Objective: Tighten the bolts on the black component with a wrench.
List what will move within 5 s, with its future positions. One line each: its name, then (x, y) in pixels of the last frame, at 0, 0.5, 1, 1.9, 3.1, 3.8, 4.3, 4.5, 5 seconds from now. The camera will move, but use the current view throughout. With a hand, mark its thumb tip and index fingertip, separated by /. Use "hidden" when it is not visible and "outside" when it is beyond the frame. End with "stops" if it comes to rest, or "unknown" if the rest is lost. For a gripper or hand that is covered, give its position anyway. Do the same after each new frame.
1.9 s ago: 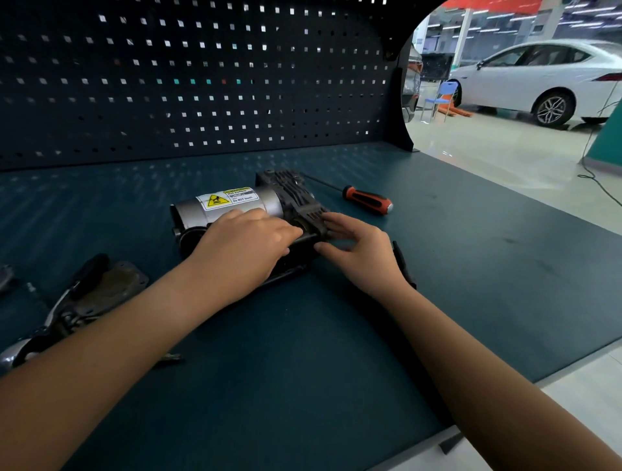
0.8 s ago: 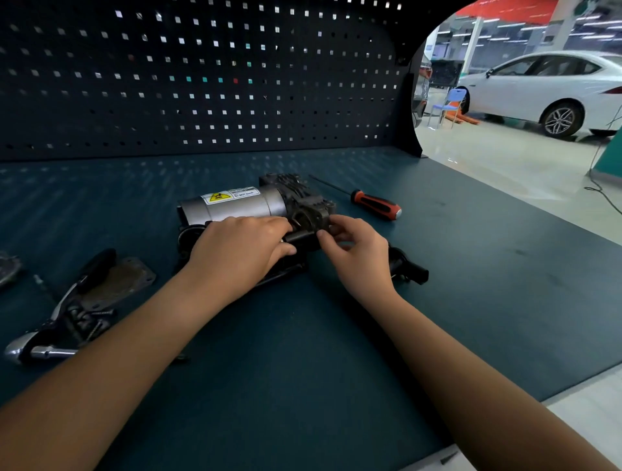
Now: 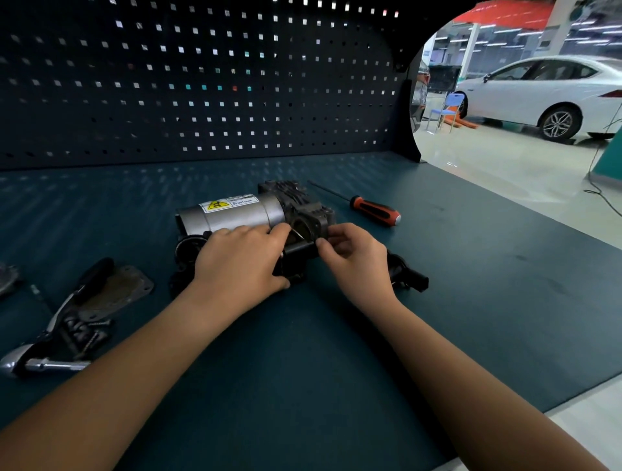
left hand: (294, 271)/(287, 220) (305, 259)/(295, 204) (309, 256)/(294, 213) (291, 229)/(284, 220) (276, 236)/(263, 238) (280, 235)/(269, 237) (293, 221)/(283, 223) (293, 231)/(283, 222) (286, 238)/(273, 226)
right hand: (319, 238)/(323, 229) (319, 238)/(321, 233) (314, 243)/(317, 229) (290, 242)/(315, 225) (278, 247)/(279, 252) (274, 252)/(273, 242) stops

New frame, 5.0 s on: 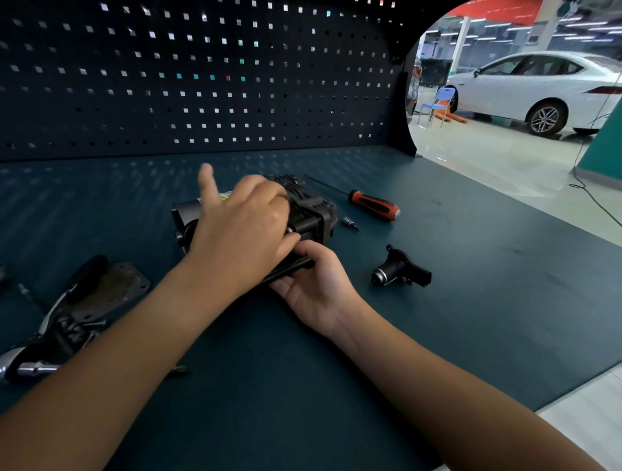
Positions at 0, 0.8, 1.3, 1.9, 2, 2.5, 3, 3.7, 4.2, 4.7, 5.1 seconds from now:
left hand: (288, 233)/(275, 221) (294, 230)/(285, 213) (293, 219)/(283, 218) (294, 223)/(283, 216) (292, 218)/(280, 222) (285, 231)/(279, 230) (289, 231)/(286, 228) (290, 220)/(283, 222) (281, 228)/(279, 230) (266, 247)/(268, 242) (292, 227)/(278, 226)
right hand: (279, 245)/(276, 235) (282, 246)/(272, 237) (283, 244)/(270, 239) (279, 244)/(276, 236) (280, 243)/(275, 237) (280, 242)/(277, 236) (278, 245)/(282, 237) (281, 244)/(276, 238) (279, 245)/(277, 236) (279, 242)/(283, 244) (292, 240)/(314, 234)

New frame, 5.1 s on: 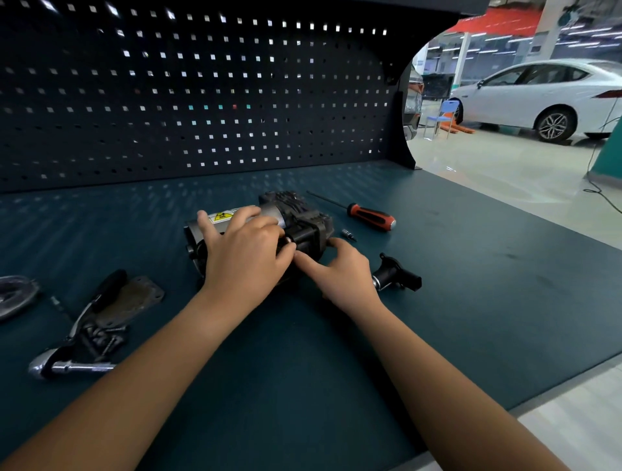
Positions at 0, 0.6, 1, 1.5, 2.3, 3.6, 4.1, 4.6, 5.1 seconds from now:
ratchet wrench with extension bar: (47, 361) (47, 361) (37, 374) (19, 367) (153, 315) (166, 294) (190, 314) (159, 312) (167, 334)
silver and black air compressor: (270, 239) (258, 243) stops
left hand: (289, 239)/(277, 238) (36, 325)/outside (93, 328)/(63, 360) (95, 302)/(85, 319) (114, 297)/(170, 279) (142, 284)/(176, 269) (171, 307)/(201, 275) (142, 295)/(168, 283) (162, 314)/(171, 303)
right hand: (289, 250)/(312, 245) (213, 315)/(217, 315) (140, 354)/(157, 337) (139, 264)/(129, 267) (248, 274)/(239, 284) (276, 249)/(254, 245) (274, 252)/(267, 261) (265, 258)/(253, 259) (277, 255)/(261, 256)

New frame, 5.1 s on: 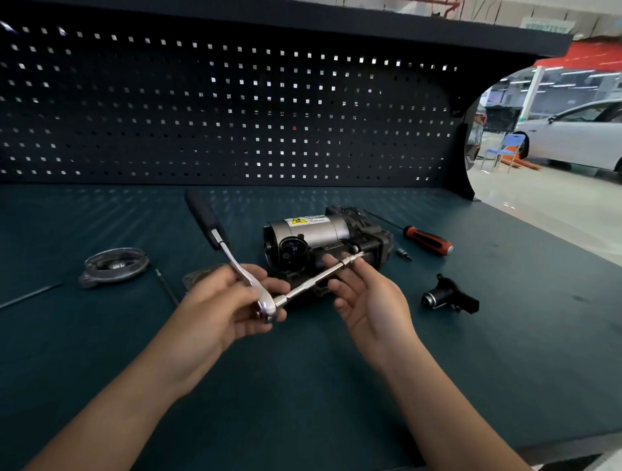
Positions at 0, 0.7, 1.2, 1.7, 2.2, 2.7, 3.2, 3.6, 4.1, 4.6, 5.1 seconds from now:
ratchet wrench with extension bar: (265, 304) (240, 299) (259, 308) (263, 305) (244, 289) (263, 299) (265, 292) (265, 290) (259, 274) (262, 284) (286, 281)
left hand: (259, 289)/(270, 280) (232, 282)/(245, 275) (255, 296)/(271, 282) (245, 286)/(271, 274) (235, 259)/(258, 277) (281, 293)/(295, 297) (264, 264)/(267, 278) (263, 262)/(266, 277) (259, 249)/(261, 260) (258, 263)/(263, 274) (282, 282)/(275, 287)
right hand: (349, 258)/(336, 257) (337, 256)/(326, 247) (333, 261)/(330, 273) (329, 269)/(326, 273) (341, 250)/(334, 244) (328, 253)/(317, 278) (324, 249)/(315, 262) (323, 249)/(318, 271) (327, 243)/(321, 271) (330, 250)/(329, 274) (331, 254)/(328, 284)

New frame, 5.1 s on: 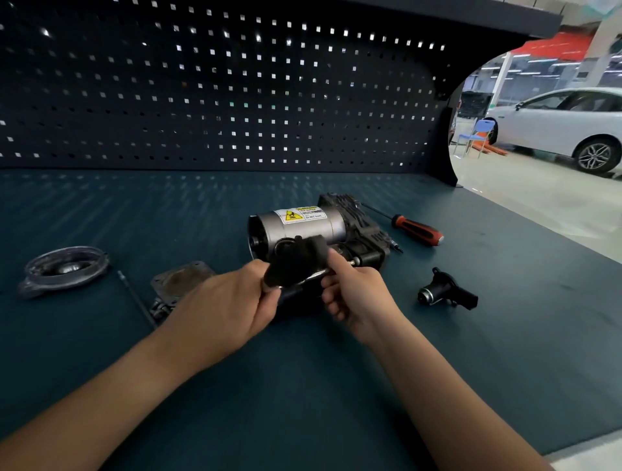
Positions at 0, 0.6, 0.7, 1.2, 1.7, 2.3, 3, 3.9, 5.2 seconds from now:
ratchet wrench with extension bar: (274, 284) (289, 284) (287, 292) (301, 284) (267, 282) (269, 285) (296, 275) (273, 292) (278, 285)
left hand: (272, 288)/(262, 292) (285, 287)/(274, 287) (283, 303)/(274, 301) (294, 288)/(286, 288) (268, 242)/(270, 260) (271, 244)/(275, 261) (300, 279)/(297, 278) (280, 252)/(282, 272) (299, 283)/(294, 287)

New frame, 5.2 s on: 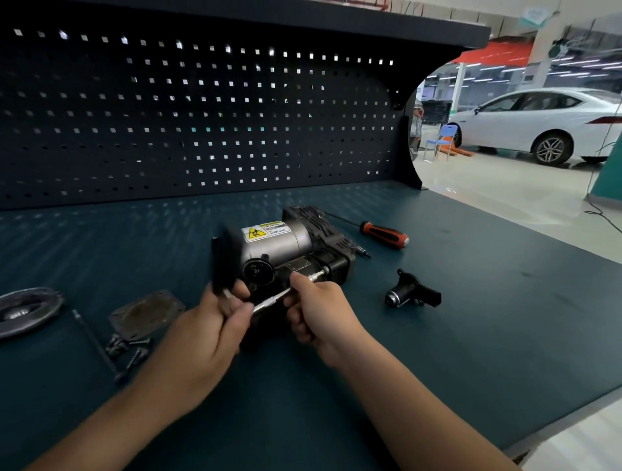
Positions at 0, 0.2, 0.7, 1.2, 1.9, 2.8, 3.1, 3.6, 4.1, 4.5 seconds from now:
ratchet wrench with extension bar: (236, 305) (222, 324) (243, 310) (248, 313) (255, 317) (230, 317) (254, 310) (235, 316) (230, 320) (263, 307)
left hand: (254, 300)/(251, 304) (224, 281)/(229, 309) (251, 306)/(237, 320) (256, 305)/(243, 320) (266, 320)/(259, 317) (229, 272)/(242, 293) (272, 323)/(273, 305) (246, 290)/(247, 301) (229, 280)/(240, 303) (269, 323)/(255, 328)
right hand: (288, 276)/(284, 304) (290, 277)/(286, 302) (293, 268)/(288, 298) (294, 266)/(290, 298) (299, 265)/(296, 294) (297, 268)/(294, 294) (301, 257)/(297, 296) (302, 263)/(299, 299) (300, 269)/(303, 294) (300, 264)/(301, 295)

